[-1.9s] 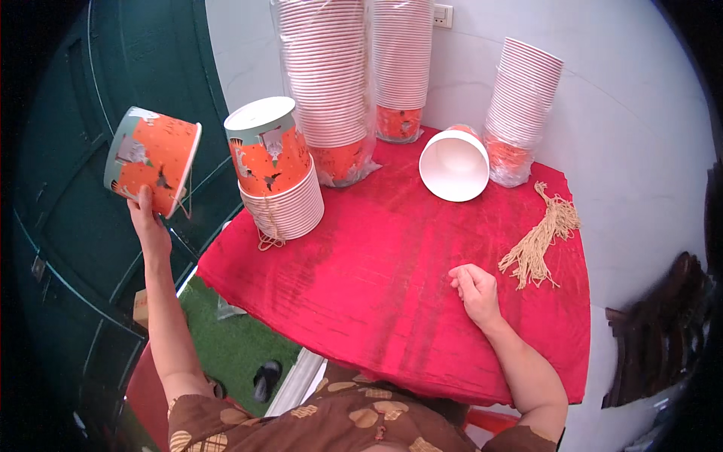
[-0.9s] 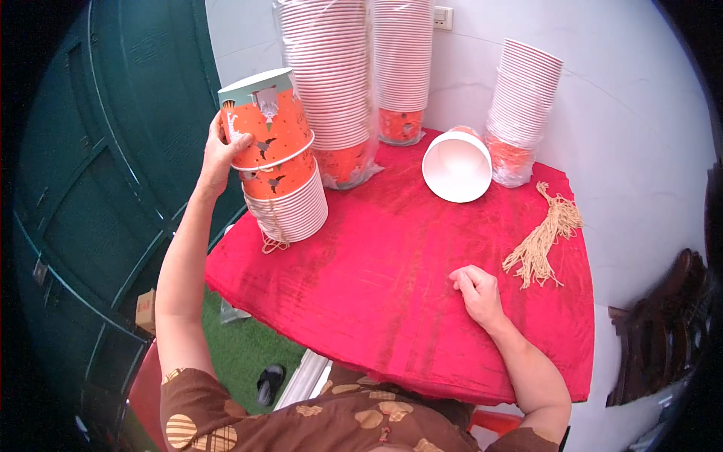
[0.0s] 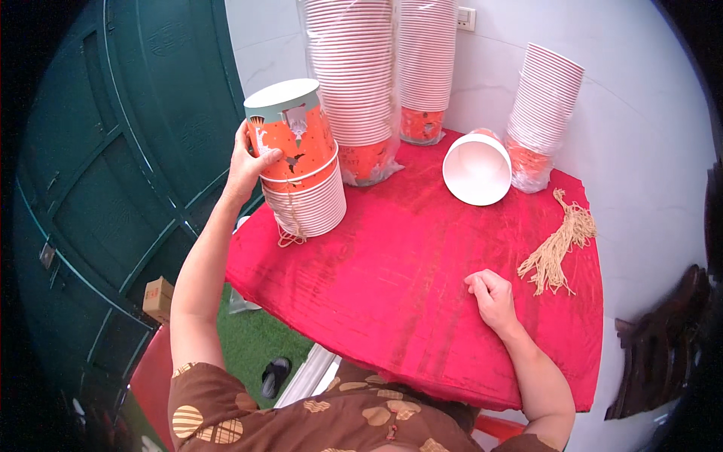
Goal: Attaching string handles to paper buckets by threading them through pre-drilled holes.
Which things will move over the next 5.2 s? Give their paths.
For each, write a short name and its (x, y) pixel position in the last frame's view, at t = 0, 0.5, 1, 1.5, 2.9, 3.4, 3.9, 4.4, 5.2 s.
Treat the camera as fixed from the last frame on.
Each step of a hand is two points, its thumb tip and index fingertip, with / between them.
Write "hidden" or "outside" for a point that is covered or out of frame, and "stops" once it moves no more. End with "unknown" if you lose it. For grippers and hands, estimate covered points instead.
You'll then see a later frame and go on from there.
orange and green paper bucket: (477, 168) (477, 168) (477, 168) (477, 168) (477, 168) (477, 168) (477, 168) (482, 171) (485, 181)
right hand: (476, 278)/(468, 283) (475, 279)/(468, 283) (475, 279)/(468, 283) (475, 279)/(468, 284) (468, 281)/(464, 283) (463, 286)/(461, 287) (454, 289)/(455, 290) stops

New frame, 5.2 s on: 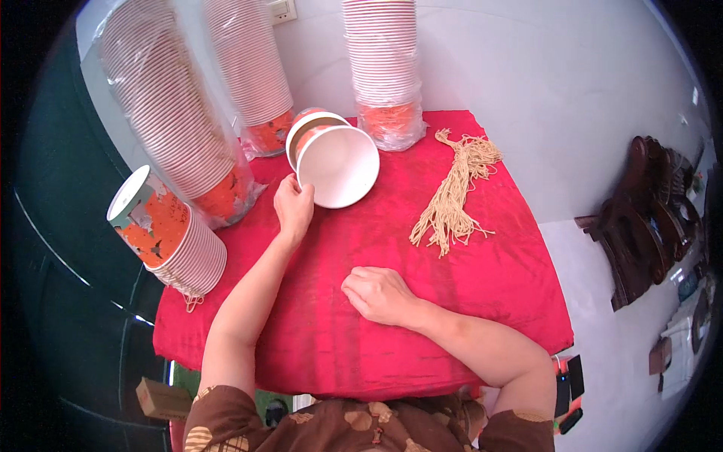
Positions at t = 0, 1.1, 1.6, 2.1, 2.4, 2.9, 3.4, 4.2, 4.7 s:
orange and green paper bucket: (334, 165) (327, 218) (281, 234) stops
single tan string: hidden hidden hidden (485, 229) (487, 227) (406, 261) (407, 248) (400, 263) (396, 271)
left hand: (310, 184)/(306, 191) (361, 325)/(350, 327) (366, 330)/(348, 331) (355, 299)/(343, 299) (356, 302)/(348, 303) (355, 300)/(349, 302) (341, 287)/(341, 282) (348, 287)/(345, 298) (341, 307)/(338, 312)
right hand: (349, 290)/(355, 289) (391, 235)/(384, 227) (394, 231)/(382, 215) (498, 231)/(498, 226) (496, 230)/(498, 229) (374, 309)/(374, 301) (379, 265)/(374, 247) (362, 295)/(362, 283) (355, 308)/(359, 306)

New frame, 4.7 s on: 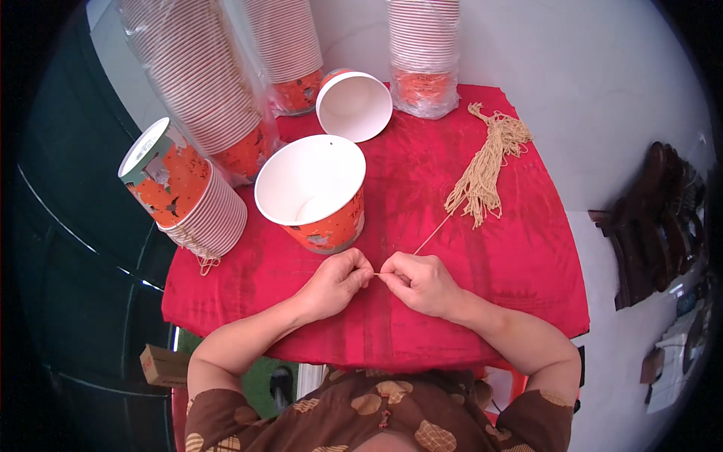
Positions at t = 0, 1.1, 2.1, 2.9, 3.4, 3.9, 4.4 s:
orange and green paper bucket: (313, 193) (320, 190) (352, 191) stops
single tan string: (429, 238) (452, 221) (453, 221) (453, 223) (453, 223) (449, 227) (449, 230)
left hand: (368, 273)/(366, 278) (327, 227)/(324, 219) (359, 248)/(363, 244) (359, 251)/(366, 248) (366, 254)/(371, 251) (353, 238)/(361, 229) (379, 256)/(370, 247)
right hand: (385, 275)/(389, 272) (407, 243)/(412, 244) (409, 243)/(420, 249) (405, 250)/(412, 251) (406, 244)/(412, 243) (405, 247)/(408, 246) (401, 257)/(405, 255)

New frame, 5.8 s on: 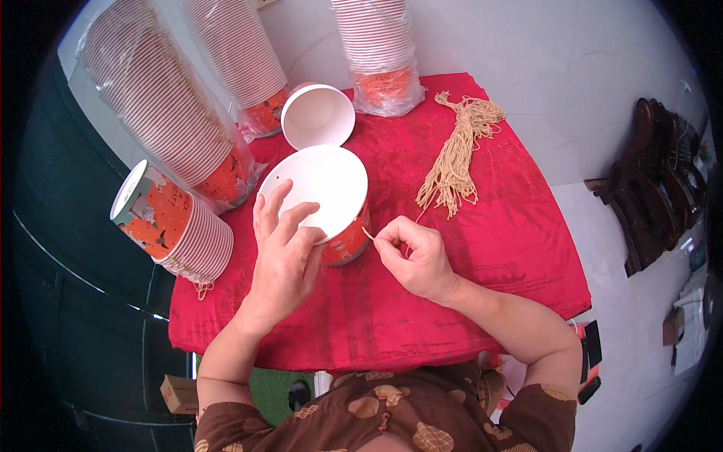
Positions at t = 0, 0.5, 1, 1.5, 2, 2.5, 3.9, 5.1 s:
orange and green paper bucket: (315, 203) (319, 203) (321, 202) (319, 192) (325, 207) (305, 216) (314, 211) (326, 198)
single tan string: (419, 218) (419, 218) (419, 219) (418, 218) (420, 220) (419, 228) (424, 219) (365, 298)
left hand: (316, 244)/(317, 239) (317, 249)/(319, 245) (322, 254)/(322, 251) (332, 271)/(332, 263) (336, 266)/(343, 245) (343, 249)/(343, 238) (358, 246)/(358, 245) (362, 232)/(362, 233)
right hand: (380, 243)/(384, 246) (378, 244)/(383, 247) (376, 245)/(383, 248) (374, 239)/(373, 248) (370, 238)/(369, 250) (358, 240)/(359, 247) (367, 260)/(382, 258) (381, 217)/(373, 208)

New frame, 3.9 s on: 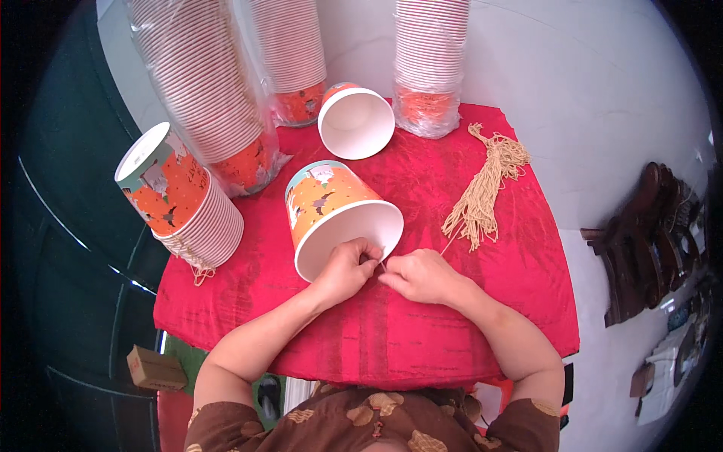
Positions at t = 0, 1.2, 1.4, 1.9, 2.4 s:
orange and green paper bucket: (338, 217) (353, 207) (350, 207) stops
single tan string: (446, 247) (374, 314) stops
left hand: (376, 262)/(375, 260) (382, 248)/(382, 249) stops
right hand: (384, 278)/(399, 277) (406, 237)/(400, 228) (403, 241)/(398, 230) (396, 246)/(397, 241) (394, 251)/(392, 245)

